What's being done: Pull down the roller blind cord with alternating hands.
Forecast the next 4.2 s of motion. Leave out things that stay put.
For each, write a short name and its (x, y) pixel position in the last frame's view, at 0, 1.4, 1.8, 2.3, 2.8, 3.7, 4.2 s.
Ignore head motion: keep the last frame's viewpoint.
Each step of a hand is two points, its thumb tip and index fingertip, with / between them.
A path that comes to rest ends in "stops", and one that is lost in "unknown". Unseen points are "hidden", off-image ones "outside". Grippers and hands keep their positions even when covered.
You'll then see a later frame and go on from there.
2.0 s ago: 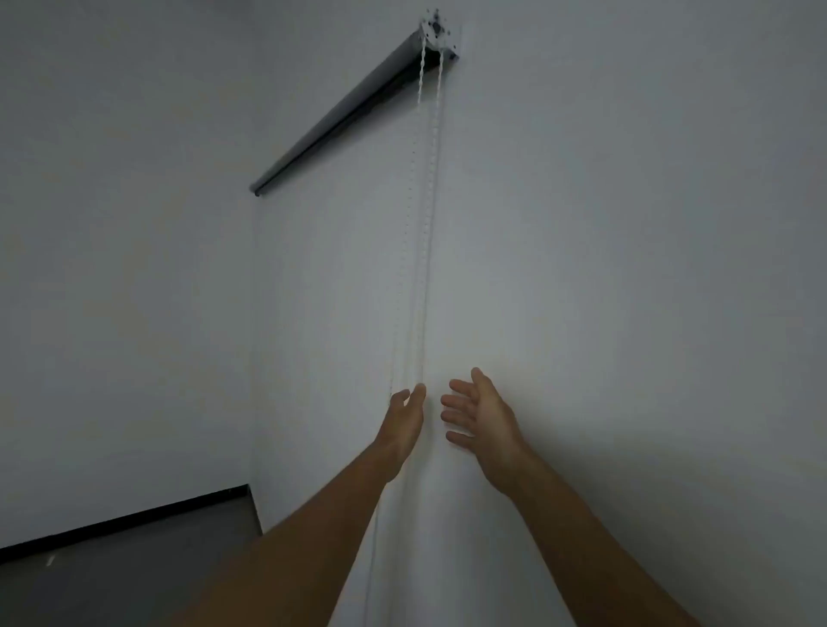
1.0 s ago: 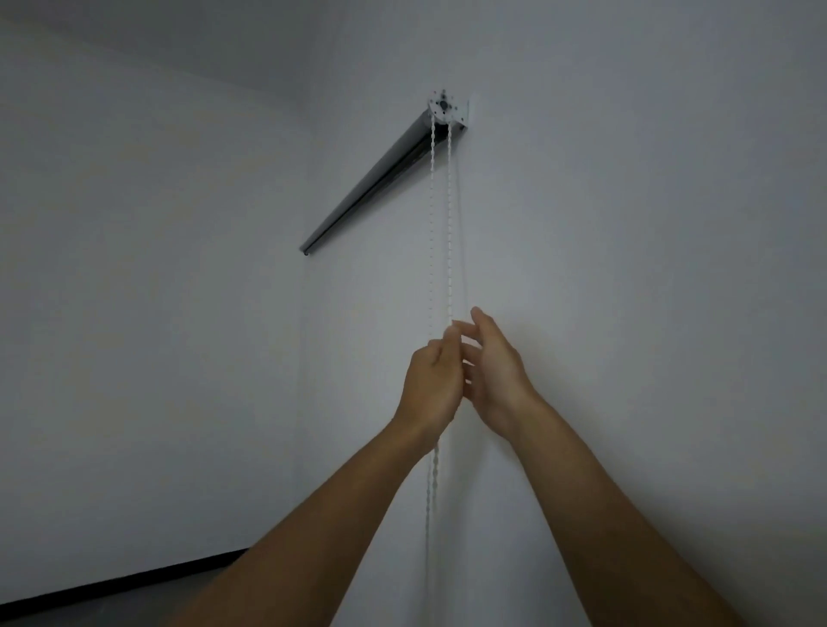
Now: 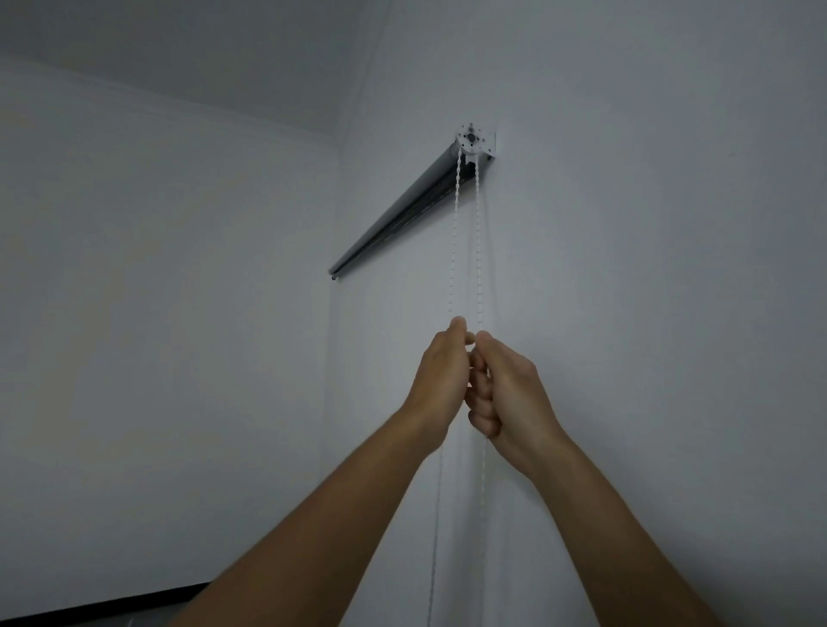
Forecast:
white beaded blind cord: (481, 343) (482, 381) (497, 351) (476, 364) (474, 338) (486, 362) (472, 365)
gray roller blind: (403, 213) (404, 218) (407, 220) (409, 224) (407, 225) (405, 230) (407, 233)
left hand: (457, 320)/(482, 338) (484, 392)/(482, 451) (452, 339)/(492, 383) (492, 294)/(505, 331) (479, 321)/(511, 355) (448, 353)/(491, 391) (486, 299)/(503, 331)
right hand: (479, 336)/(476, 367) (484, 286)/(499, 314) (490, 307)/(508, 340) (464, 367)/(476, 418) (504, 340)/(467, 352) (481, 315)/(496, 346) (466, 380)/(470, 421)

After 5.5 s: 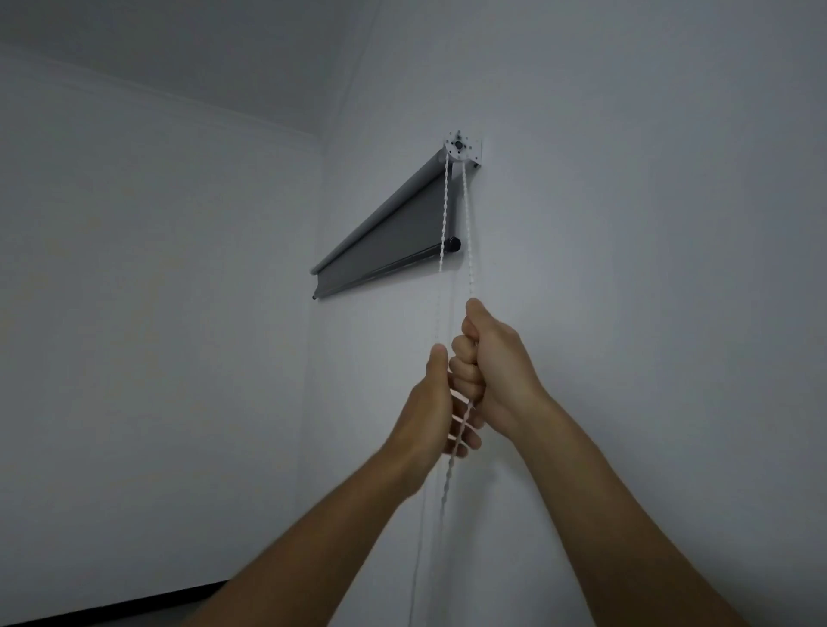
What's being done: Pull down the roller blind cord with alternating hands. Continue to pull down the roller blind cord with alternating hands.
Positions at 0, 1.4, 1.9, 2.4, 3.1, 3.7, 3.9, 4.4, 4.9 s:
white beaded blind cord: (473, 362) (466, 372) (469, 363) (460, 383) (467, 378) (480, 379) (463, 372) (453, 374) (458, 389)
gray roller blind: (390, 239) (390, 245) (391, 247) (397, 252) (391, 254) (394, 256) (396, 260) (392, 260) (387, 260)
left hand: (439, 344)/(488, 391) (462, 381)/(468, 444) (437, 327)/(481, 384) (476, 317)/(463, 342) (478, 388)/(478, 440) (424, 341)/(470, 393) (456, 300)/(479, 356) (469, 335)/(467, 356) (471, 400)/(463, 442)
right hand: (466, 309)/(478, 339) (469, 280)/(467, 301) (466, 323)/(472, 357) (451, 407)/(455, 445) (432, 290)/(437, 307) (453, 339)/(480, 362) (443, 383)/(456, 404) (478, 385)/(443, 402) (451, 295)/(453, 316)

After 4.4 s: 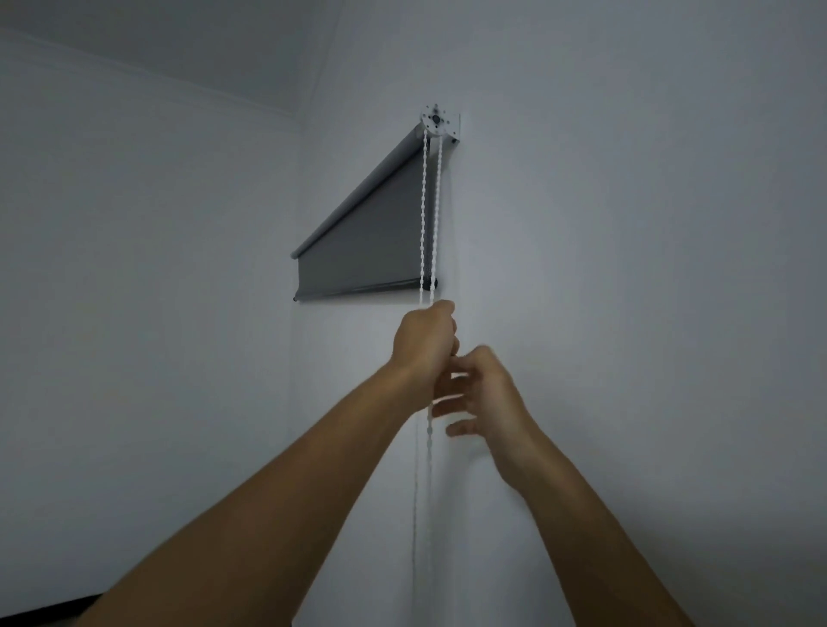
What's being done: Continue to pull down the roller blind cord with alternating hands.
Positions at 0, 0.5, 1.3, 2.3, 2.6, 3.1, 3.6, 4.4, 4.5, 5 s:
white beaded blind cord: (433, 349) (438, 364) (448, 346) (440, 352) (443, 375) (453, 357) (441, 369) (444, 380) (447, 383) (449, 364)
gray roller blind: (370, 237) (364, 237) (376, 239) (361, 243) (358, 245) (362, 248) (367, 251) (358, 256) stops
left hand: (449, 311)/(446, 332) (451, 375)/(444, 415) (456, 293)/(470, 333) (446, 363)/(454, 396) (454, 401)/(440, 437) (415, 327)/(451, 361) (453, 302)/(447, 322) (450, 402)/(452, 452) (450, 400)/(448, 451) (417, 319)/(452, 378)
right hand: (457, 359)/(424, 378) (430, 271)/(432, 292) (439, 338)/(439, 377) (441, 287)/(412, 311) (442, 272)/(450, 308) (451, 307)/(454, 353) (438, 375)/(446, 432) (447, 283)/(426, 312) (449, 283)/(455, 316) (446, 325)/(444, 374)

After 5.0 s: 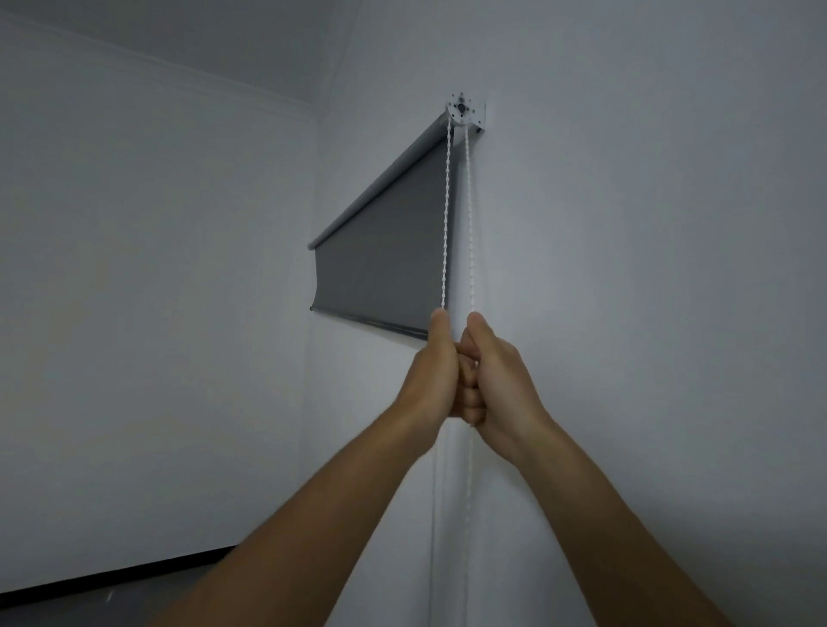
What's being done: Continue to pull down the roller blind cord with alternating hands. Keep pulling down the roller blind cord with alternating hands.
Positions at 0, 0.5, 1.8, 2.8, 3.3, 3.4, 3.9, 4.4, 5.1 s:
white beaded blind cord: (474, 356) (471, 355) (484, 359) (456, 344) (478, 364) (478, 365) (470, 362) (454, 371) (479, 376)
gray roller blind: (386, 249) (392, 250) (386, 257) (385, 261) (379, 263) (380, 263) (388, 266) (389, 268) (381, 273)
left hand: (442, 310)/(477, 369) (487, 289)/(473, 305) (445, 346)/(494, 389) (468, 301)/(482, 340) (486, 392)/(486, 448) (487, 389)/(483, 448) (444, 318)/(481, 377) (465, 306)/(456, 321) (487, 424)/(483, 466)
right hand: (471, 317)/(470, 365) (460, 359)/(473, 407) (479, 291)/(490, 332) (481, 329)/(442, 344) (465, 261)/(477, 289) (473, 267)/(488, 296) (465, 330)/(455, 373) (462, 387)/(445, 423) (442, 288)/(476, 305)

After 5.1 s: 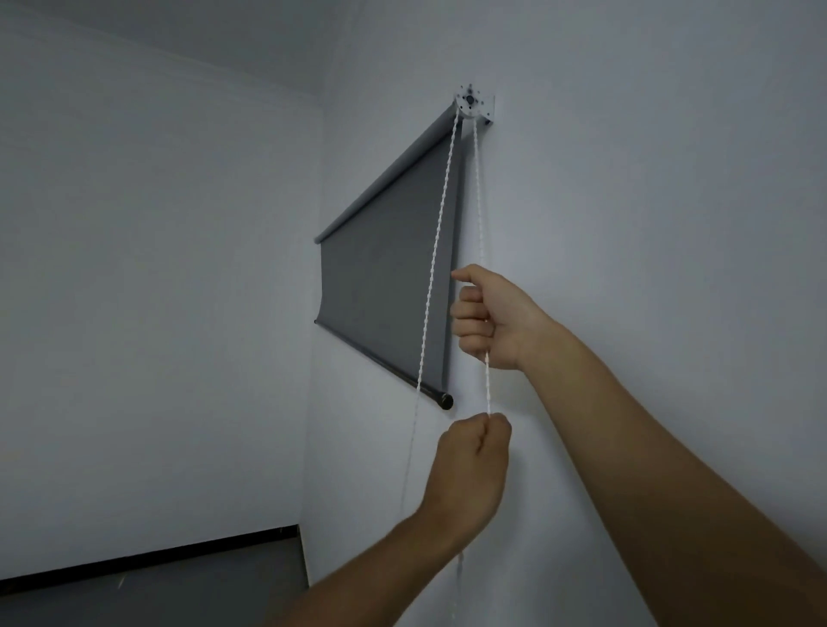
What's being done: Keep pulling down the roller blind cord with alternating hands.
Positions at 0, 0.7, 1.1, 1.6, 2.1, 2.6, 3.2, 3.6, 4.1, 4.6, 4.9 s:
white beaded blind cord: (487, 368) (494, 350) (482, 354) (479, 354) (493, 374) (479, 358) (468, 354) (488, 361) (487, 361) (486, 348) (473, 363)
gray roller blind: (390, 265) (396, 267) (396, 267) (389, 272) (389, 273) (398, 275) stops
left hand: (495, 416)/(491, 457) (485, 299)/(489, 353) (498, 297)/(486, 314) (486, 366)/(495, 400) (458, 363)/(497, 405) (487, 279)/(504, 319) (487, 317)/(505, 349) (501, 378)/(493, 425) (449, 333)/(497, 377) (494, 267)/(512, 306) (480, 279)/(477, 306)
right hand: (451, 281)/(485, 298) (470, 335)/(489, 371) (462, 378)/(458, 410) (468, 276)/(454, 299) (485, 282)/(501, 311) (472, 361)/(480, 412) (502, 328)/(464, 349) (491, 256)/(472, 280) (481, 298)/(497, 321) (483, 357)/(488, 397) (497, 351)/(458, 390)

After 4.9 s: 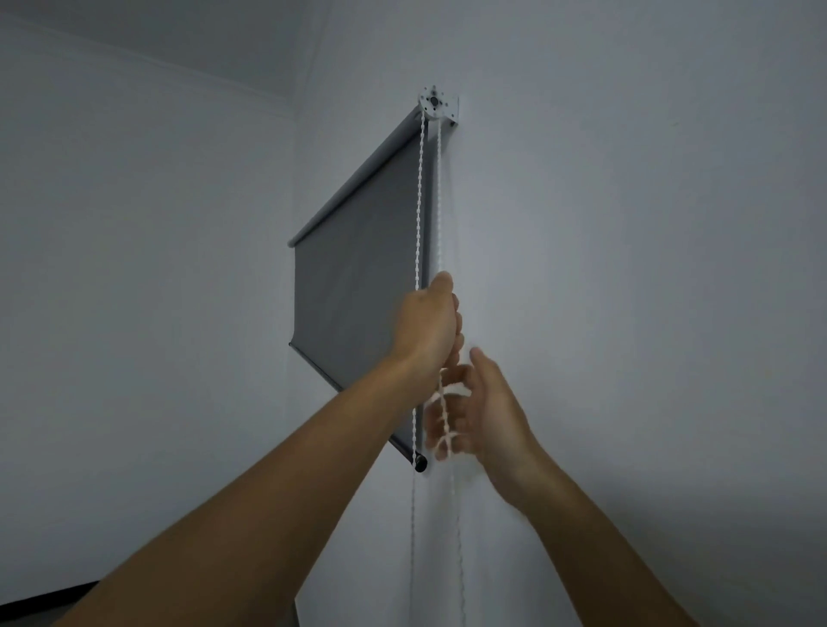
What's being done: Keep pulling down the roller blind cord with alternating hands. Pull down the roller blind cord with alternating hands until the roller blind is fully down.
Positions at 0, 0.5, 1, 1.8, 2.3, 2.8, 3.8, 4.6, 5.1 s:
white beaded blind cord: (441, 365) (455, 355) (457, 375) (452, 375) (459, 363) (478, 370) (435, 342) (450, 363) (455, 367)
gray roller blind: (362, 284) (352, 289) (354, 294) (359, 295) (352, 295) (354, 298) (359, 299) (349, 303) (356, 307)
left hand: (445, 281)/(442, 308) (463, 362)/(466, 421) (428, 358)/(474, 396) (471, 309)/(453, 320) (476, 389)/(482, 425) (476, 387)/(492, 448) (447, 305)/(441, 321) (462, 397)/(442, 430) (427, 297)/(445, 348)
right hand: (464, 352)/(427, 393) (451, 252)/(429, 277) (456, 275)/(480, 312) (461, 383)/(433, 428) (448, 283)/(434, 301) (448, 287)/(483, 304) (466, 347)/(433, 375) (408, 291)/(441, 312) (417, 362)/(445, 381)

